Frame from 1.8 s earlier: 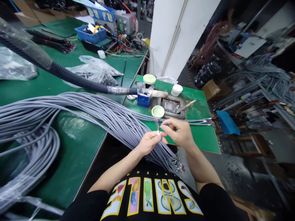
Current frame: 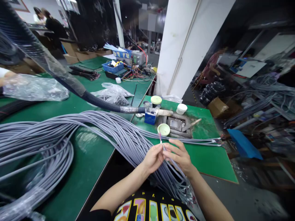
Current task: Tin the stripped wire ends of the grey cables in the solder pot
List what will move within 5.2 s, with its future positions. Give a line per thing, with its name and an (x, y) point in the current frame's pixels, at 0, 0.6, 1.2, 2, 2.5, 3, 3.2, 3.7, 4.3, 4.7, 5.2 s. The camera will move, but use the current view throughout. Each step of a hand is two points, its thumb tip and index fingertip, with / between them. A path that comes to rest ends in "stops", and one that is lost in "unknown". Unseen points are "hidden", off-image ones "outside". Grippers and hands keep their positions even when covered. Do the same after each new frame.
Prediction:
grey cable with stripped wire ends: (163, 148) (191, 132) (186, 128) (186, 129) (198, 122) (195, 120) (194, 120) (165, 152) (164, 168) (165, 169) (171, 172)
left hand: (163, 144)/(168, 149) (156, 144)/(158, 144) (156, 145)/(158, 144) (156, 145)/(157, 144) (155, 145)/(157, 144) (155, 145)/(157, 144) (155, 145)/(157, 144) (157, 147)/(161, 154) (164, 159)/(167, 166) (167, 162)/(168, 170) (172, 164)/(169, 175)
right hand: (169, 156)/(163, 153) (175, 124)/(172, 124) (168, 122)/(167, 124) (168, 123)/(166, 125) (184, 115)/(182, 116) (183, 114)/(181, 116) (183, 114)/(181, 116) (168, 160)/(162, 162) (169, 181)/(162, 181) (171, 183)/(164, 182) (170, 175)/(172, 181)

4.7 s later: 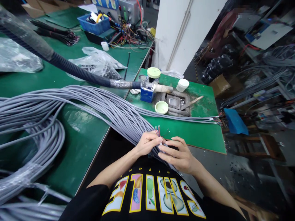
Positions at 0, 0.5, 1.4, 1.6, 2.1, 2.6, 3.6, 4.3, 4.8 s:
grey cable with stripped wire ends: (161, 145) (167, 148) (170, 145) (170, 145) (170, 146) (168, 144) (167, 143) stops
left hand: (163, 139)/(164, 146) (169, 140)/(165, 150) (174, 140)/(168, 146) (174, 140)/(168, 146) (173, 139)/(167, 146) (172, 139)/(166, 143) (170, 135)/(164, 137) (168, 132)/(162, 135) (168, 132)/(161, 135)
right hand: (166, 157)/(159, 156) (165, 150)/(167, 155) (172, 146)/(169, 154) (172, 146)/(169, 154) (171, 147)/(169, 154) (169, 146)/(168, 153) (167, 146)/(165, 152) stops

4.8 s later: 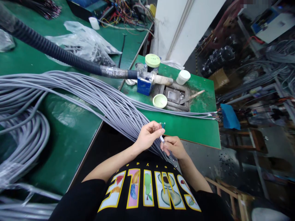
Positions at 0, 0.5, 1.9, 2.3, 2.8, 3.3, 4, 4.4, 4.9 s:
grey cable with stripped wire ends: (163, 141) (163, 141) (163, 140) (163, 140) (164, 140) (164, 141) (211, 163) (182, 114) (187, 124)
left hand: (166, 129)/(159, 132) (165, 130)/(160, 131) (161, 128)/(160, 129) (161, 127)/(160, 130) (161, 127)/(160, 130) (166, 133)/(163, 132) (178, 133)/(179, 129) (176, 117)/(176, 116) (179, 124)/(176, 122)
right hand: (163, 143)/(161, 150) (163, 143)/(162, 149) (163, 143)/(161, 148) (163, 143)/(161, 148) (163, 143)/(161, 148) (163, 142)/(162, 148) (212, 158)/(203, 162) (177, 158)/(175, 160) (181, 136)/(174, 132)

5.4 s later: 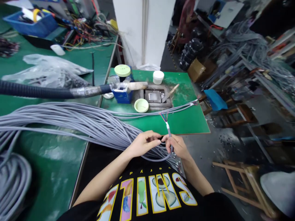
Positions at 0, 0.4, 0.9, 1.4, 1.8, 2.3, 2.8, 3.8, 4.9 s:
grey cable with stripped wire ends: (170, 136) (164, 141) (163, 136) (161, 136) (161, 136) (160, 135) (159, 136) (172, 147) (167, 135)
left hand: (161, 142)/(162, 139) (164, 135)/(161, 140) (157, 129)/(158, 126) (158, 125)/(156, 125) (158, 126)/(155, 127) (156, 126)/(156, 125) (156, 126)/(155, 126) (163, 143)/(168, 142) (156, 133)/(155, 132)
right hand: (168, 138)/(162, 142) (162, 141)/(161, 151) (163, 137)/(160, 143) (162, 138)/(159, 144) (161, 138)/(158, 144) (160, 136)/(157, 143) (158, 136)/(157, 143) (169, 138)/(164, 138) (160, 132)/(160, 134)

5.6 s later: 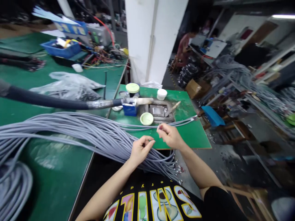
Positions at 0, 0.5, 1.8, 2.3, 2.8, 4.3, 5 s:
grey cable with stripped wire ends: (169, 136) (170, 134) (174, 120) (173, 119) (170, 130) (173, 117) (177, 138)
left hand: (153, 140)/(152, 141) (144, 140)/(144, 140) (142, 140)/(143, 140) (142, 141)/(143, 140) (143, 140)/(143, 140) (142, 140)/(143, 140) (147, 137)/(147, 136)
right hand: (157, 130)/(158, 134) (147, 117)/(148, 119) (160, 109)/(161, 111) (160, 109)/(161, 110) (148, 118)/(151, 120) (160, 110)/(161, 111) (161, 124)/(167, 129)

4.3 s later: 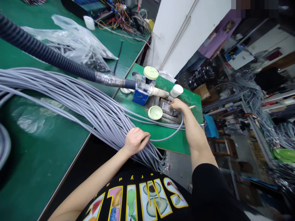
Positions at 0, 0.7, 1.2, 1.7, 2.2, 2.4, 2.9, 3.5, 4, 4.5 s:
grey cable with stripped wire ends: (182, 120) (191, 148) (188, 157) (182, 165) (178, 161) (177, 167) (177, 174) (169, 169) (171, 174) (168, 169)
left hand: (148, 136)/(149, 135) (156, 135)/(156, 134) (181, 144)/(177, 140) (179, 151)/(183, 152) (176, 151)/(175, 151) (179, 156)/(176, 160) (177, 164)/(174, 172) (173, 162)/(171, 165) (176, 168)/(172, 172) (173, 161)/(169, 166)
right hand: (171, 108)/(171, 109) (178, 128)/(181, 134) (182, 141)/(179, 145) (182, 154)/(175, 157) (179, 158)/(170, 162) (184, 156)/(178, 159) (181, 156)/(175, 161) (182, 150)/(178, 153) (175, 151)/(175, 153) (178, 146)/(181, 152)

